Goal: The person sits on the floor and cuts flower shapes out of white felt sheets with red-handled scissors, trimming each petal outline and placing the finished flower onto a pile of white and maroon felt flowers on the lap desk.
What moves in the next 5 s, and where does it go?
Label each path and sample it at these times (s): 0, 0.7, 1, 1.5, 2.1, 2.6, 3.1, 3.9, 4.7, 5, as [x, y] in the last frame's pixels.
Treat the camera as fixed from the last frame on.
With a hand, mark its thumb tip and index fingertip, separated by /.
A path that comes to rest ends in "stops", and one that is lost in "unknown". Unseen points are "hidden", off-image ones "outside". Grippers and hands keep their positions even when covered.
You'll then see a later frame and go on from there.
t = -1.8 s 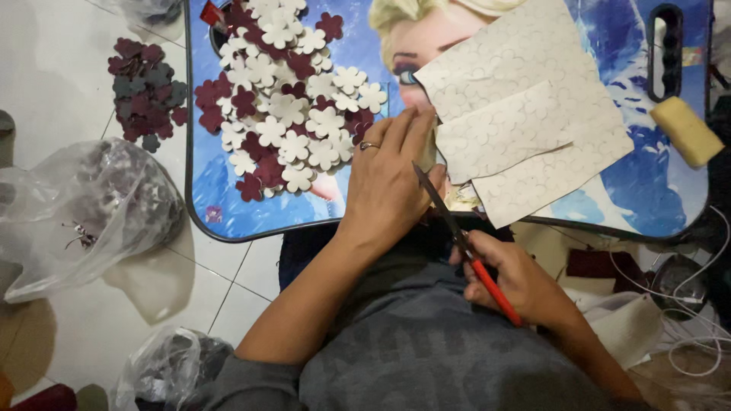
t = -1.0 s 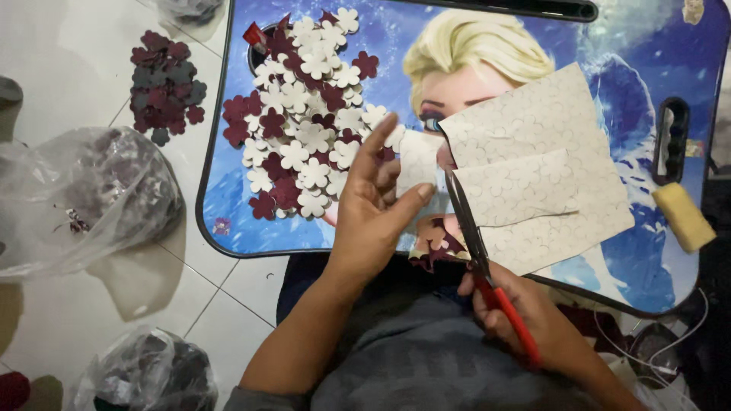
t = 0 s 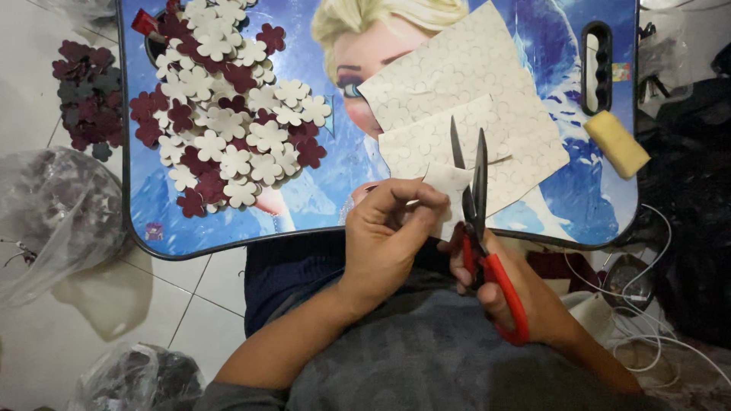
small white felt piece: [449, 194] [456, 199] [453, 201] [438, 205] [428, 201] [434, 187] [432, 195] [428, 201] [425, 202] [420, 202]
left hand: [432, 207]/[436, 202] [443, 215]/[446, 205] [438, 213]/[443, 201] [422, 212]/[431, 201] [415, 203]/[419, 178] [439, 198]/[420, 148] [436, 209]/[418, 142] [437, 213]/[420, 137] [436, 215]/[419, 140] [435, 212]/[413, 134]
right hand: [493, 293]/[448, 248] [490, 285]/[446, 242] [493, 285]/[452, 257] [498, 290]/[465, 273] [496, 289]/[474, 279] [497, 291]/[443, 238] [503, 295]/[438, 234] [505, 294]/[459, 267] [504, 296]/[456, 263] [510, 297]/[461, 266]

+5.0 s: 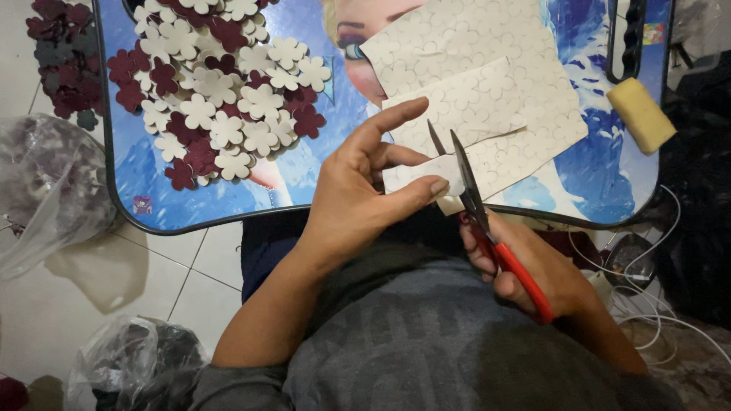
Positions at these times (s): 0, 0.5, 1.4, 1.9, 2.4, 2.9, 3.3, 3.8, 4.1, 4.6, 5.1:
red-handled scissors: [481, 224] [479, 228] [482, 219] [487, 215] [488, 217] [484, 218] [485, 226] [483, 222] [483, 223] [482, 225] [580, 176]
small white felt piece: [425, 177] [411, 172] [445, 179] [467, 188] [470, 193] [463, 194] [464, 207] [452, 203] [442, 202] [432, 201] [456, 219]
left hand: [440, 188]/[420, 103] [432, 176]/[409, 93] [446, 186]/[439, 149] [468, 195]/[457, 172] [472, 197]/[459, 175] [459, 180]/[456, 161] [466, 193]/[463, 166] [454, 189]/[453, 162] [447, 185]/[446, 159] [437, 184]/[440, 164] [462, 212]/[469, 168]
right hand: [516, 277]/[464, 244] [506, 279]/[477, 262] [513, 270]/[459, 241] [512, 276]/[455, 233] [507, 276]/[456, 237] [500, 277]/[451, 223] [509, 281]/[452, 212] [510, 278]/[466, 250] [512, 279]/[471, 253] [503, 282]/[479, 256] [483, 217]/[510, 193]

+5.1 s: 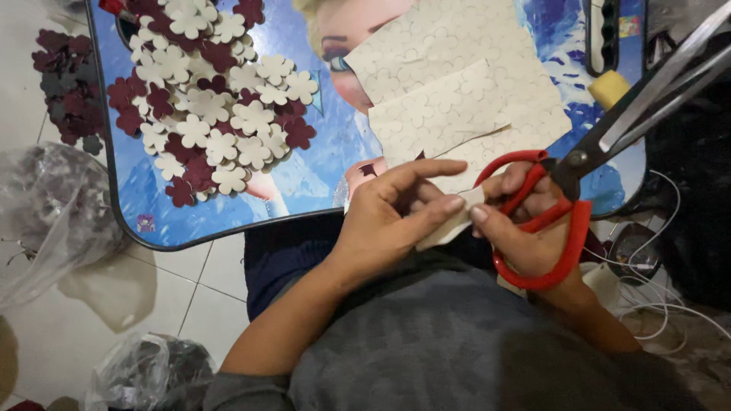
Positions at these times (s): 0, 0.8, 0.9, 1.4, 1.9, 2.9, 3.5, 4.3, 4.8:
red-handled scissors: [571, 169] [485, 212] [477, 215] [473, 212] [475, 211] [475, 211] [470, 217] [466, 221] [467, 226]
small white felt piece: [452, 219] [405, 163] [412, 168] [418, 170] [420, 168] [419, 166] [406, 151] [399, 136] [406, 133]
left hand: [457, 211]/[461, 168] [427, 166]/[426, 136] [437, 172]/[435, 143] [442, 181]/[438, 152] [445, 178]/[440, 143] [444, 176]/[437, 136] [424, 168]/[417, 127] [411, 157]/[405, 128] [404, 156]/[390, 125]
right hand: [480, 215]/[504, 190] [498, 271]/[451, 222] [491, 279]/[447, 226] [485, 274]/[445, 226] [488, 272]/[449, 228] [493, 276]/[453, 234] [484, 277]/[458, 243] [481, 283]/[464, 252] [478, 285]/[472, 258]

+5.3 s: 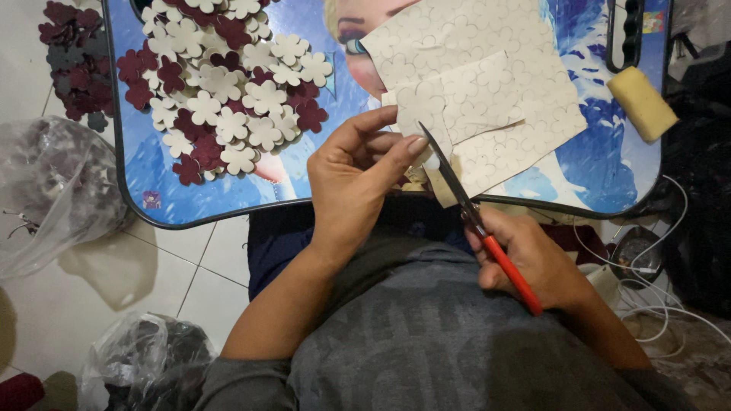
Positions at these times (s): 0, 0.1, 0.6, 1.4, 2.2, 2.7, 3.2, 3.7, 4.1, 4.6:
red-handled scissors: [475, 220] [475, 220] [483, 212] [480, 204] [485, 212] [481, 211] [484, 208] [481, 215] stops
small white felt piece: [423, 121] [423, 121] [434, 144] [440, 169] [440, 178] [429, 168] [421, 157] [421, 159] [418, 158] [411, 154]
left hand: [413, 142]/[402, 111] [412, 143]/[403, 114] [446, 166]/[439, 145] [461, 181]/[457, 178] [462, 183]/[456, 163] [448, 176]/[445, 149] [444, 169]/[419, 103] [442, 182]/[411, 89] [441, 180]/[412, 92] [437, 176]/[407, 87]
right hand: [486, 280]/[483, 255] [488, 279]/[484, 254] [513, 267]/[450, 214] [496, 271]/[456, 231] [510, 273]/[458, 229] [507, 271]/[459, 233] [509, 270]/[459, 228] [513, 276]/[460, 233] [508, 275]/[467, 244] [497, 276]/[488, 253]

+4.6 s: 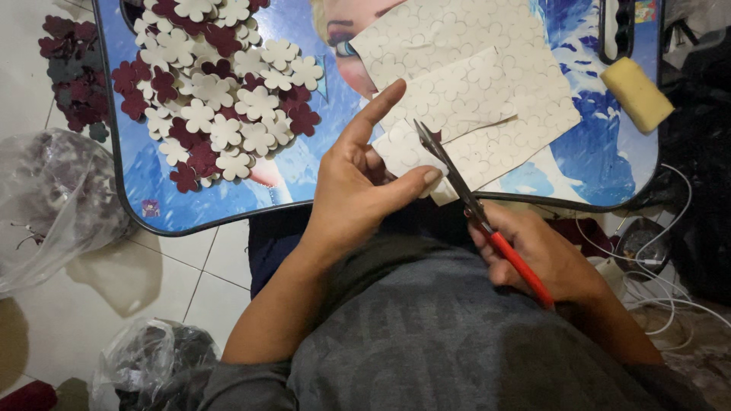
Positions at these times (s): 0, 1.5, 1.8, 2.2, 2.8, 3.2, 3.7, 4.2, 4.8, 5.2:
small white felt piece: [407, 153] [440, 131] [444, 136] [443, 134] [448, 133] [451, 133] [450, 131] [440, 144] stops
left hand: [433, 175]/[400, 86] [438, 170]/[427, 126] [446, 173]/[435, 131] [443, 171]/[430, 128] [433, 166]/[421, 119] [429, 162]/[416, 117] [426, 160]/[409, 110] [459, 178]/[442, 162] [457, 176]/[442, 167] [454, 167]/[443, 150]
right hand: [497, 273]/[489, 250] [490, 267]/[451, 220] [494, 268]/[455, 216] [492, 263]/[464, 228] [498, 271]/[479, 242] [501, 273]/[486, 247] [496, 273]/[480, 242] [499, 259]/[447, 215] [489, 261]/[455, 223] [495, 260]/[456, 219]

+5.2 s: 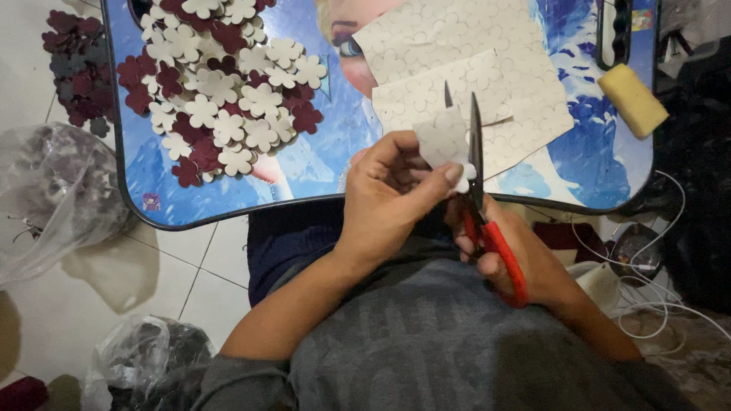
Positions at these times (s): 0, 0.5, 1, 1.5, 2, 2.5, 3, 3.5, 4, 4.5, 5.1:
small white felt piece: [443, 144] [451, 149] [448, 146] [448, 145] [458, 131] [470, 158] [469, 163] [464, 168] [452, 165] [451, 157] [459, 147]
left hand: [453, 168]/[443, 151] [451, 179]/[441, 144] [441, 175]/[432, 135] [427, 166]/[422, 133] [440, 161]/[417, 119] [453, 180]/[434, 129] [444, 178]/[424, 117] [436, 168]/[411, 109] [425, 155]/[399, 100] [429, 159]/[408, 112] [453, 173]/[447, 174]
right hand: [492, 260]/[454, 220] [507, 265]/[454, 227] [511, 263]/[470, 241] [511, 264]/[476, 249] [502, 261]/[465, 235] [506, 269]/[456, 223] [507, 264]/[466, 238] [507, 270]/[475, 247] [501, 272]/[484, 254] [502, 267]/[469, 243] [493, 257]/[449, 227]

